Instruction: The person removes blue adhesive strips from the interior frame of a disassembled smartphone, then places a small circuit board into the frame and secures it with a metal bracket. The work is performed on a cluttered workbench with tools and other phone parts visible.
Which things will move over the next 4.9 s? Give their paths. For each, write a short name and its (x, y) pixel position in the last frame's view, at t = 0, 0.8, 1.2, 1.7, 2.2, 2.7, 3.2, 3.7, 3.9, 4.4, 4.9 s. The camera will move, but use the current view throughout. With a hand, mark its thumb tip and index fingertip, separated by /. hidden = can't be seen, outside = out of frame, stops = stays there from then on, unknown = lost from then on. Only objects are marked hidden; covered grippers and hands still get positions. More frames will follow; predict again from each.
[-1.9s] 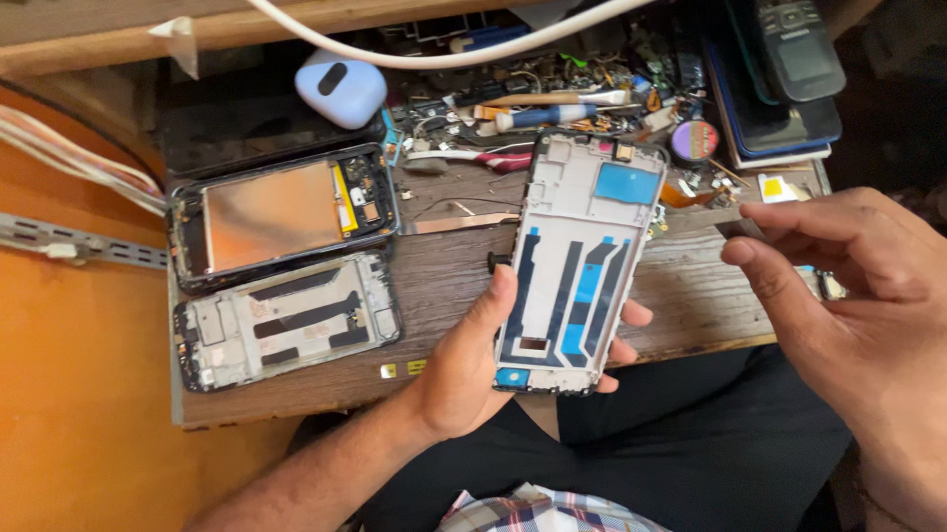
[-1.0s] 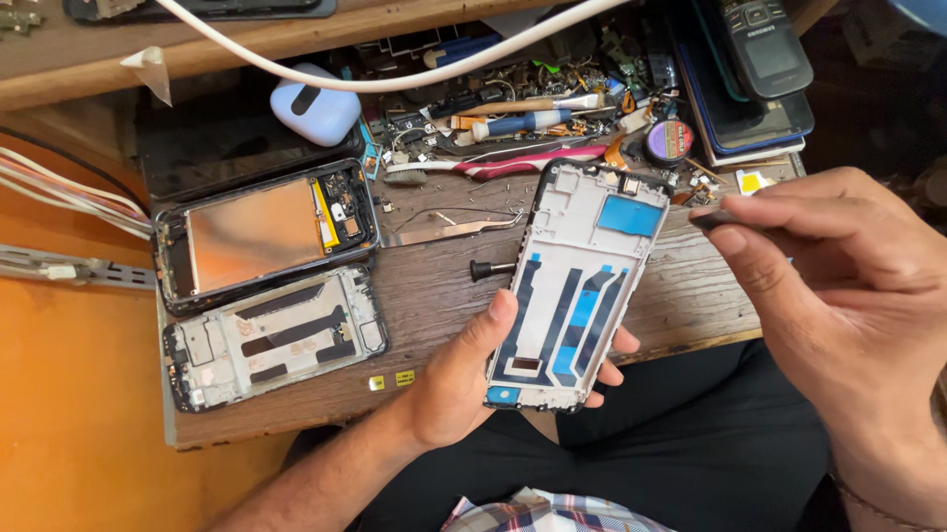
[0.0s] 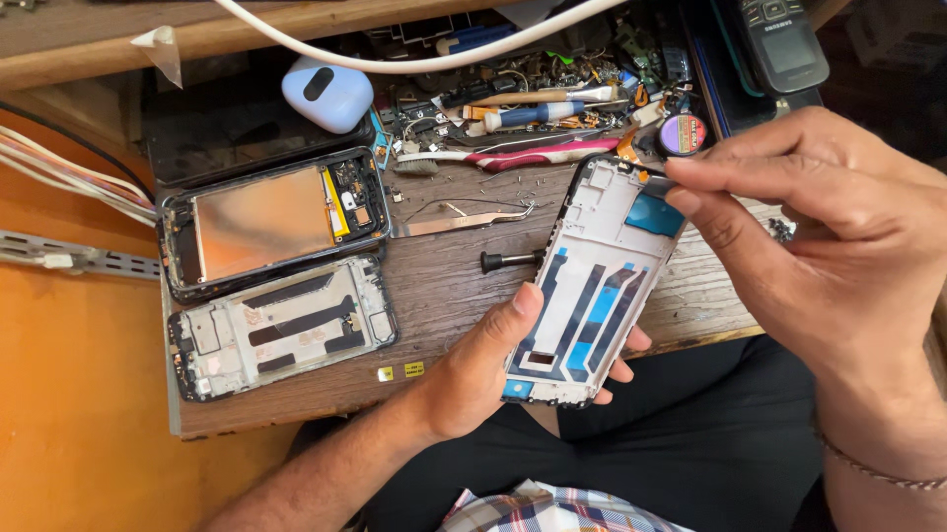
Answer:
silver phone frame with blue adhesive strips: (595, 282) (600, 284) (599, 282) (597, 284) (595, 279) (580, 276) (568, 264) (564, 263) (561, 262) (558, 258) (517, 236)
thin metal blade: (661, 185) (673, 190) (669, 190) (666, 197) (713, 208) (765, 219) (728, 255) (717, 239) (729, 240) hidden hidden
blue rectangular adhesive film: (654, 214) (654, 214) (654, 214) (656, 221) (642, 214) (700, 211) (708, 274) (704, 261) (702, 255) (683, 272) (683, 272)
left hand: (519, 280)/(623, 293) (523, 283)/(625, 299) (525, 284)/(624, 303) (524, 285)/(623, 307) (522, 277)/(620, 296) (506, 264)/(610, 276) (490, 260)/(598, 264) (485, 261)/(594, 269) (482, 260)/(591, 271) (481, 256)/(592, 267) (453, 260)/(567, 238)
right hand: (673, 191)/(682, 164) (680, 188)/(686, 167) (676, 187)/(688, 163) (670, 196)/(671, 174) (661, 202)/(662, 178) (698, 212)/(747, 198) (703, 268)/(726, 252) (710, 251)/(725, 243) (701, 245)/(723, 229) (750, 231)/(733, 218) (710, 270)/(674, 265)

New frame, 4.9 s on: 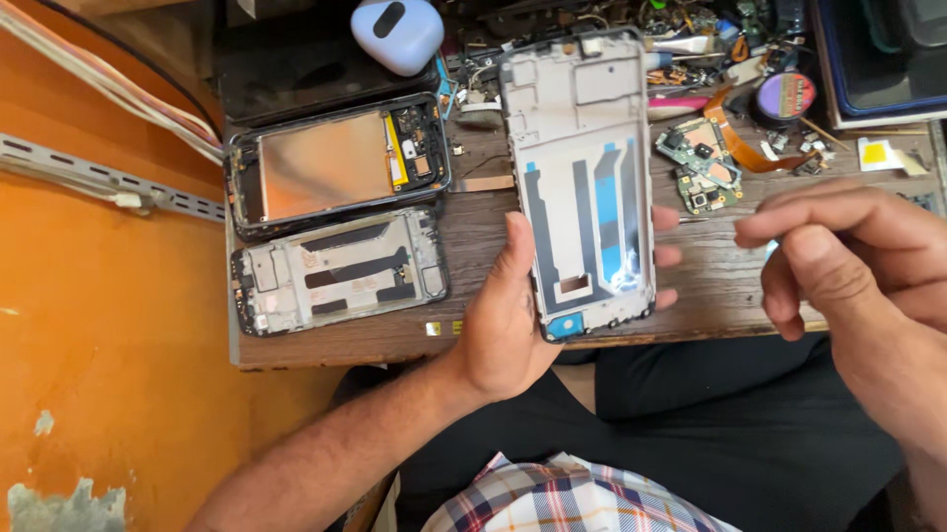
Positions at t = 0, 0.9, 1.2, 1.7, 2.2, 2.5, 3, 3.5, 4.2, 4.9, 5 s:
silver phone frame with blue adhesive strips: (579, 183) (553, 170) (556, 170) (556, 174) (558, 174) (560, 173) (574, 177) (563, 172) stops
left hand: (505, 209)/(635, 188) (482, 208)/(612, 170) (487, 203)/(611, 179) (487, 207)/(613, 183) (492, 205)/(615, 181) (489, 209)/(613, 182) (496, 217)/(612, 176) (491, 208)/(617, 185) stops
right hand: (810, 232)/(761, 224) (617, 307)/(624, 277) (618, 304)/(626, 274) (619, 306)/(629, 275) (617, 308)/(628, 277) (613, 302)/(624, 271) (615, 303)/(625, 275) stops

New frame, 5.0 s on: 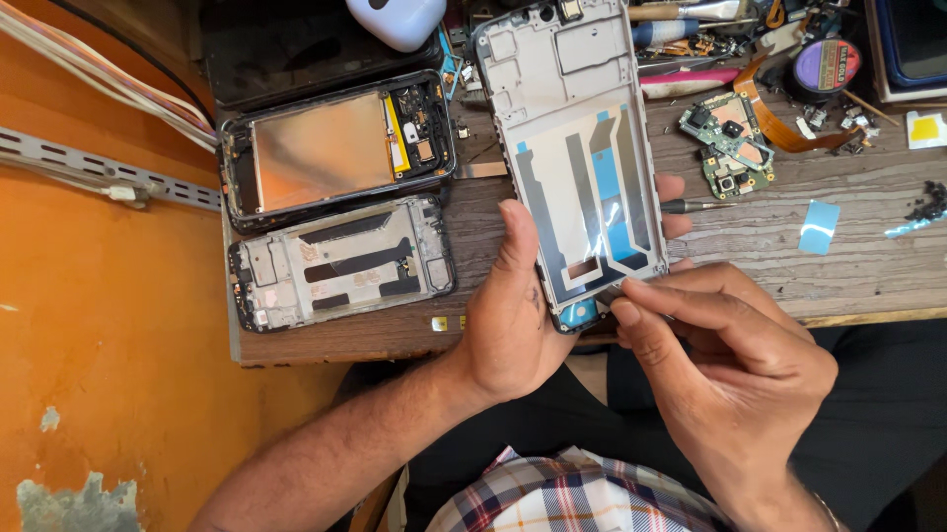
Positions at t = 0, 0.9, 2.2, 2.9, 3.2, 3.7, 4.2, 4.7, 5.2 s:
thin metal blade: (611, 294) (626, 313) (627, 317) (630, 315) (629, 314) (622, 313) (652, 297) stops
left hand: (495, 198)/(631, 169) (513, 215)/(642, 171) (509, 201)/(648, 176) (511, 199)/(655, 177) (511, 197)/(657, 180) (509, 196)/(654, 178) (509, 194)/(649, 169) (494, 190)/(634, 151) (499, 198)/(636, 160)
right hand: (626, 307)/(640, 278) (605, 320)/(622, 288) (600, 325)/(623, 296) (603, 325)/(624, 297) (599, 327)/(624, 295) (598, 322)/(627, 291) (625, 304)/(645, 269) (634, 370)/(600, 302) (642, 323)/(643, 289)

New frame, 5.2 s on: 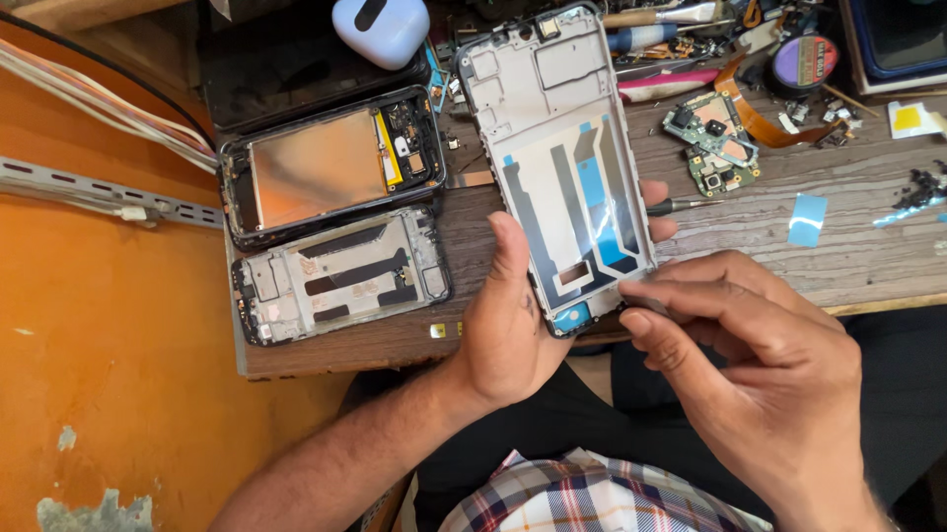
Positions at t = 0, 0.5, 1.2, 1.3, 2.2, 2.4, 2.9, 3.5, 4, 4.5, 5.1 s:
silver phone frame with blue adhesive strips: (556, 167) (560, 171) (560, 172) (560, 172) (561, 176) (557, 177) (556, 178) (576, 184) (585, 184) stops
thin metal blade: (644, 303) (634, 303) (618, 300) (619, 299) (618, 304) (616, 306) (618, 310) (618, 321) (623, 320) stops
left hand: (484, 212)/(621, 165) (487, 212)/(619, 175) (490, 214)/(617, 174) (490, 214)/(617, 174) (488, 215)/(621, 178) (484, 217)/(618, 179) (484, 221)/(622, 176) (503, 236)/(634, 193) (516, 237)/(642, 189) stops
right hand: (638, 326)/(637, 291) (625, 327)/(639, 276) (623, 316)/(628, 274) (626, 318)/(631, 273) (621, 320)/(627, 279) (620, 323)/(629, 282) (621, 321)/(638, 295) (615, 328)/(629, 303) (624, 327)/(634, 309) (621, 333)/(639, 316) (630, 337)/(641, 317)

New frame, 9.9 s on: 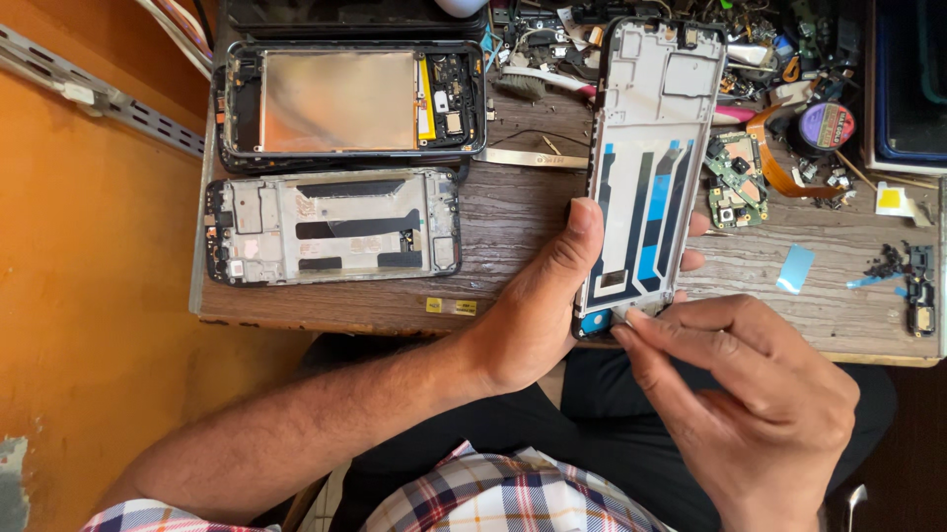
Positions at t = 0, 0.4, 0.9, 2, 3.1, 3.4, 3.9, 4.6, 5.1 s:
silver phone frame with blue adhesive strips: (648, 177) (648, 179) (645, 178) (647, 178) (649, 181) (652, 180) (664, 181) (668, 180) (654, 185)
thin metal blade: (621, 315) (621, 318) (629, 315) (626, 321) (622, 319) (630, 315) (638, 336) (642, 337) (630, 337)
left hand: (572, 204)/(679, 192) (570, 206)/(678, 194) (569, 207)/(676, 192) (570, 205)/(679, 190) (578, 217)/(677, 196) (578, 215)/(677, 194) (592, 223)/(685, 217) (601, 226)/(685, 222) (577, 213)/(679, 200)
right hand: (633, 335)/(649, 306) (622, 331)/(645, 319) (638, 334)/(662, 304) (635, 336)/(658, 310) (632, 333)/(651, 313) (630, 329)/(650, 308) (612, 325)/(650, 319) stops

